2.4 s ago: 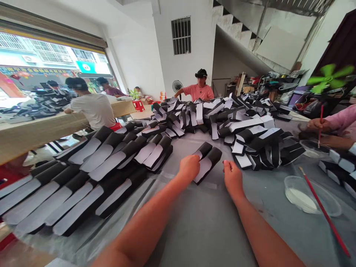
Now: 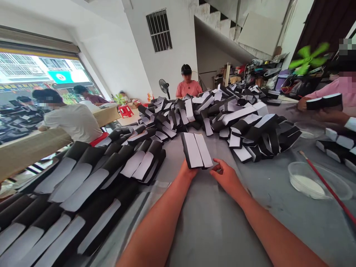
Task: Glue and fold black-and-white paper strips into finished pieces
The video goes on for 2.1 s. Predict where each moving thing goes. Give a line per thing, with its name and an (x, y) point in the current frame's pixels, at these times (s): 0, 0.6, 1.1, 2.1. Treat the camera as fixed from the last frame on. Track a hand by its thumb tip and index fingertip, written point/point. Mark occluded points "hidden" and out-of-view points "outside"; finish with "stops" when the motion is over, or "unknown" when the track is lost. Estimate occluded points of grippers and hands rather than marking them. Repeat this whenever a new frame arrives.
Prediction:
left hand: (196, 149)/(197, 151) (200, 153)/(204, 150) (201, 153)/(205, 151) (203, 153)/(205, 156)

